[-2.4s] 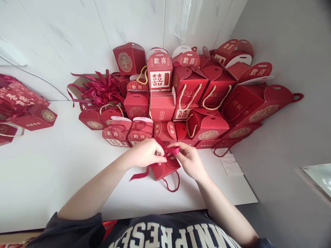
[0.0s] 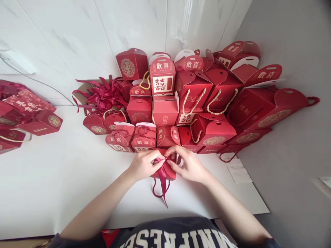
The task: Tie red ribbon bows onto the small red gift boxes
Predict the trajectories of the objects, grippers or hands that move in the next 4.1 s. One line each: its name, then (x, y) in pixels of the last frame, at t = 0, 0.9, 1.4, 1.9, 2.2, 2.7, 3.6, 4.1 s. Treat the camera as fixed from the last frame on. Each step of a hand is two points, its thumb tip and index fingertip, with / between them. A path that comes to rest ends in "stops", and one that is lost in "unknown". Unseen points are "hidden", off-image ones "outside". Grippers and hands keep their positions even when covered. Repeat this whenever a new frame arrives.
red satin ribbon: (163, 169) (164, 169) (164, 165) (173, 164) (175, 163) (167, 164) (164, 164) (163, 165)
left hand: (162, 159)/(160, 162) (162, 160)/(161, 166) (163, 162)/(161, 166) (165, 163)/(163, 168) (166, 164)/(167, 167) (165, 168)/(163, 161) (160, 170)/(158, 164) (157, 168)/(163, 162)
right hand: (171, 162)/(166, 157) (173, 158)/(167, 155) (184, 155)/(177, 150) (197, 156)/(194, 153) (190, 163)/(186, 157) (176, 165)/(174, 164) stops

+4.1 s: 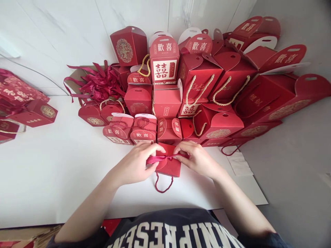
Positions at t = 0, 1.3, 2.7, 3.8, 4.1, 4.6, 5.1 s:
red satin ribbon: (163, 158) (163, 157) (164, 157) (167, 157) (167, 158) (170, 163) (170, 164)
left hand: (156, 162)/(163, 155) (156, 159)/(160, 156) (158, 158)/(161, 158) (161, 157)/(158, 163) (157, 156)/(150, 164) (147, 158)/(149, 163) (161, 165)/(151, 172)
right hand: (175, 156)/(177, 157) (175, 156)/(176, 156) (175, 156)/(176, 156) (177, 155)/(177, 157) (183, 158)/(181, 161) (202, 188)/(201, 189) (184, 165)/(187, 174)

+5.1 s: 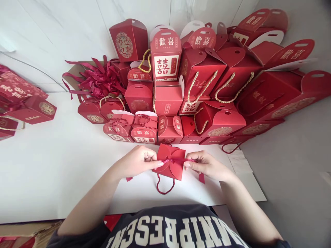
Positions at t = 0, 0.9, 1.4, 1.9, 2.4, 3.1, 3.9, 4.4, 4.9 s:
small red gift box with red cord handles: (170, 162) (166, 164) (170, 169) (166, 163) stops
red satin ribbon: (170, 161) (167, 162) (170, 166) (167, 161) (169, 158) (163, 160) (165, 158) (162, 161) (161, 160)
left hand: (162, 162)/(152, 169) (156, 162)/(145, 166) (157, 154)/(152, 159) (144, 175)/(145, 174) (167, 161)/(166, 163) (164, 161)/(168, 154) (167, 158)/(162, 155) (166, 154)/(160, 156) (164, 160)/(163, 156)
right hand: (184, 162)/(187, 171) (184, 164)/(193, 169) (188, 178)/(197, 182) (183, 157)/(190, 163) (182, 158)/(189, 164) (172, 161)/(163, 159) (171, 152)/(171, 154) (170, 157)/(169, 159) (172, 161)/(165, 161)

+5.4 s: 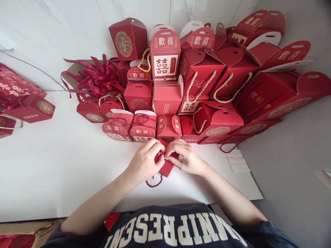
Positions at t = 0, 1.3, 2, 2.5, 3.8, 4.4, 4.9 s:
red satin ribbon: (164, 156) (165, 157) (166, 158) (167, 157) (157, 166) (167, 159) (165, 158)
left hand: (160, 154)/(164, 155) (159, 154)/(156, 153) (154, 158)/(149, 163) (145, 164)/(141, 171) (154, 163)/(154, 157) (159, 162)/(158, 165) (151, 171)/(161, 171)
right hand: (167, 158)/(167, 158) (168, 156)/(165, 156) (179, 157)/(177, 156) (179, 152)/(177, 152) (161, 174)/(154, 167) (181, 175)/(174, 175) (175, 177)/(176, 176)

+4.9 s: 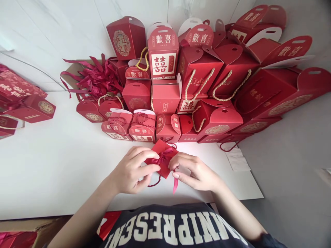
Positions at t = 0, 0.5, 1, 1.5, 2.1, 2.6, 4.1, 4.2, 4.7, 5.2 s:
left hand: (149, 170)/(159, 170) (155, 156)/(152, 164) (155, 153)/(147, 161) (157, 159)/(150, 166) (162, 167)/(155, 164) (161, 165)/(146, 161) (166, 161)/(164, 153) (167, 162)/(164, 153) (167, 163)/(159, 157) (167, 161)/(162, 155)
right hand: (173, 176)/(174, 175) (174, 170)/(176, 172) (176, 166)/(177, 170) (176, 174)/(177, 177) (169, 154)/(163, 152) (167, 156)/(170, 155) (172, 150)/(176, 158) (171, 157)/(177, 161) (173, 164)/(176, 157) (172, 153)/(170, 155)

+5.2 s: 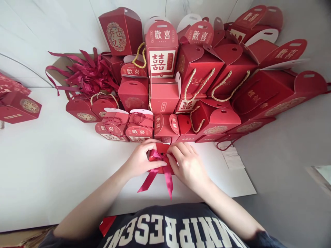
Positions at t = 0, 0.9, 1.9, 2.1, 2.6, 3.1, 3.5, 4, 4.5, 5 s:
left hand: (166, 163)/(161, 157) (164, 162)/(159, 158) (166, 163)/(155, 159) (166, 163)/(155, 160) (164, 163)/(155, 159) (166, 162)/(162, 156) stops
right hand: (171, 155)/(169, 156) (170, 157)/(164, 151) (169, 157)/(166, 155) (173, 157)/(163, 154) (168, 154)/(164, 152) (177, 157)/(170, 147) (169, 155)/(173, 154) (169, 158)/(171, 157) (172, 163)/(174, 159) (177, 160)/(177, 161)

